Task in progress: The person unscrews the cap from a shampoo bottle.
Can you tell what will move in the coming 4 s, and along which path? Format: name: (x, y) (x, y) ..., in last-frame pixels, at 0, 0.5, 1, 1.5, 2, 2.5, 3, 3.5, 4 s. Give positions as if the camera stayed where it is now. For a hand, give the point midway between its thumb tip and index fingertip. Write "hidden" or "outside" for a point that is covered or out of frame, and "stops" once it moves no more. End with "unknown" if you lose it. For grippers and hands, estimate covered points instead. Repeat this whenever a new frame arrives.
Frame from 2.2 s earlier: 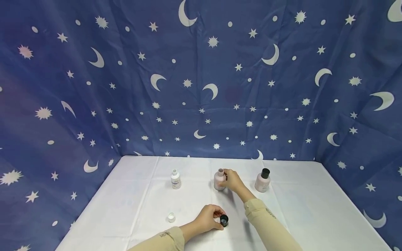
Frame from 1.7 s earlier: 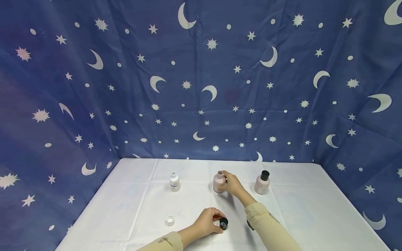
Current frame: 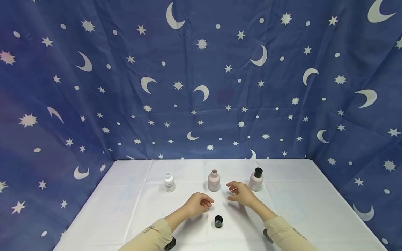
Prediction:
left hand: (210, 207) (213, 198) (223, 189) (231, 186) (240, 179) (246, 170) (251, 165) (256, 169) (256, 169)
right hand: (227, 192) (229, 192) (237, 192) (247, 195) (257, 195) (265, 193) (266, 184) (258, 181) (256, 179)

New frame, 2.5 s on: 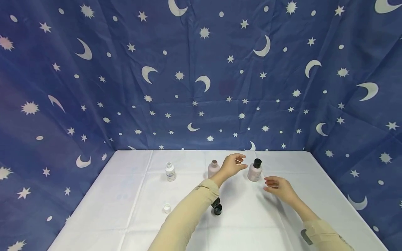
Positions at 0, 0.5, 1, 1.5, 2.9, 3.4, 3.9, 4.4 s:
pale pink shampoo bottle: (254, 173) (254, 173) (255, 172) (255, 173) (248, 169) (239, 172) (233, 179) (222, 192)
black screw cap: (257, 162) (257, 162) (258, 163) (257, 163) (248, 159) (238, 160) (228, 168) (215, 185)
left hand: (246, 162) (250, 156) (255, 161) (256, 161) (247, 161) (238, 163) (231, 167) (218, 183)
right hand: (263, 184) (265, 175) (257, 173) (255, 171) (248, 166) (239, 168) (231, 177) (219, 189)

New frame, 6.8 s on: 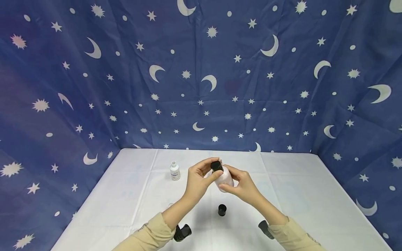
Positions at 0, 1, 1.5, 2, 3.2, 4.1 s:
pale pink shampoo bottle: (224, 179) (223, 188) (222, 184) (220, 180) (219, 187) (221, 185)
black screw cap: (217, 167) (216, 178) (216, 171) (213, 167) (213, 173) (214, 168)
left hand: (220, 165) (216, 174) (215, 173) (215, 165) (212, 171) (217, 165)
right hand: (219, 176) (219, 185) (217, 180) (215, 176) (215, 183) (217, 180)

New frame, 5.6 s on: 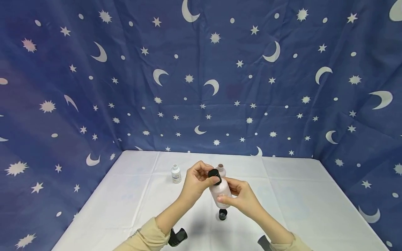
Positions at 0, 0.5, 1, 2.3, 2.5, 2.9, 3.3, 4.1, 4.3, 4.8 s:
pale pink shampoo bottle: (220, 193) (222, 192) (222, 190) (222, 186) (222, 184) (223, 184) (223, 188) (222, 193) stops
black screw cap: (214, 176) (215, 175) (216, 174) (214, 170) (214, 168) (215, 168) (216, 171) (216, 177) stops
left hand: (216, 175) (217, 171) (216, 165) (218, 169) (218, 168) (219, 165) (215, 164) (217, 174) stops

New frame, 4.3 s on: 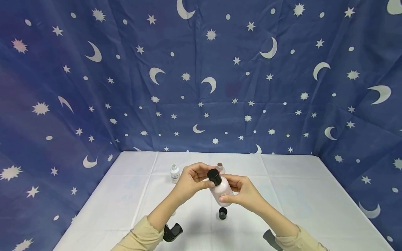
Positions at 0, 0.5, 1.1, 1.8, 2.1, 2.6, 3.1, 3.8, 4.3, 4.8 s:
pale pink shampoo bottle: (222, 192) (219, 192) (219, 190) (221, 192) (219, 191) (217, 189) (218, 186) (215, 187) stops
black screw cap: (214, 176) (212, 175) (211, 173) (213, 176) (212, 176) (210, 173) (209, 169) stops
left hand: (215, 177) (213, 176) (214, 168) (212, 169) (212, 172) (209, 175) (210, 170) (208, 163) (206, 169) (206, 169)
right hand: (217, 187) (215, 187) (215, 185) (217, 187) (215, 187) (213, 186) (213, 183) (212, 182) stops

